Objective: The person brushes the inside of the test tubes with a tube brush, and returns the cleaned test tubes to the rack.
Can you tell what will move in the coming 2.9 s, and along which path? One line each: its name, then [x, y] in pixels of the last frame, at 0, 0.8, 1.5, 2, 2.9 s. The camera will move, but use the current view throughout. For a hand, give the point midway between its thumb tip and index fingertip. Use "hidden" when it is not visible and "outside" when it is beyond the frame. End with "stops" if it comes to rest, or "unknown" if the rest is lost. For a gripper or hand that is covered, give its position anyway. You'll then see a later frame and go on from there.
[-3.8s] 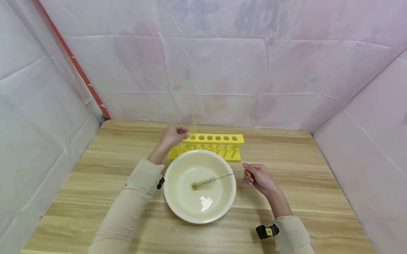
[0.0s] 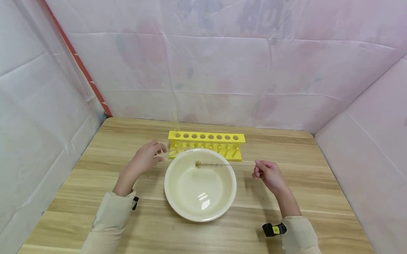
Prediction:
wire tube brush: [229, 165] [234, 158] [233, 160] [228, 160] [228, 157]
clear glass test tube: [168, 153] [179, 156] [183, 162] [185, 161] [186, 158]
left hand: [170, 158] [174, 161] [178, 165] [182, 166] [184, 162]
right hand: [265, 168] [271, 162] [270, 160] [266, 160] [266, 159]

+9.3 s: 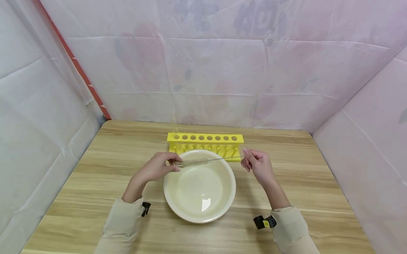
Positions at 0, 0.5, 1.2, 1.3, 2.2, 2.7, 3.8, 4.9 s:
wire tube brush: [213, 160] [215, 160] [221, 160] [222, 160] [225, 161] [228, 161] [234, 159] [231, 160]
clear glass test tube: [188, 164] [186, 163] [182, 164] [181, 164] [178, 165] [175, 166] [176, 162] [177, 165]
left hand: [186, 168] [184, 168] [180, 168] [180, 169] [176, 169] stops
right hand: [255, 159] [257, 159] [263, 159] [264, 159] [266, 160] [268, 162] [275, 162] [270, 160]

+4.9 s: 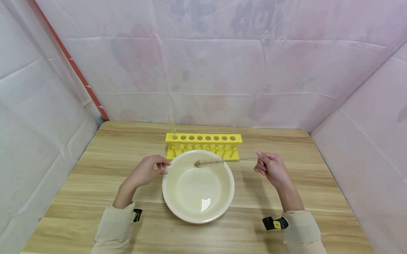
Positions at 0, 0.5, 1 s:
wire tube brush: [230, 160] [223, 161] [216, 162]
right hand: [268, 160] [262, 160] [253, 161]

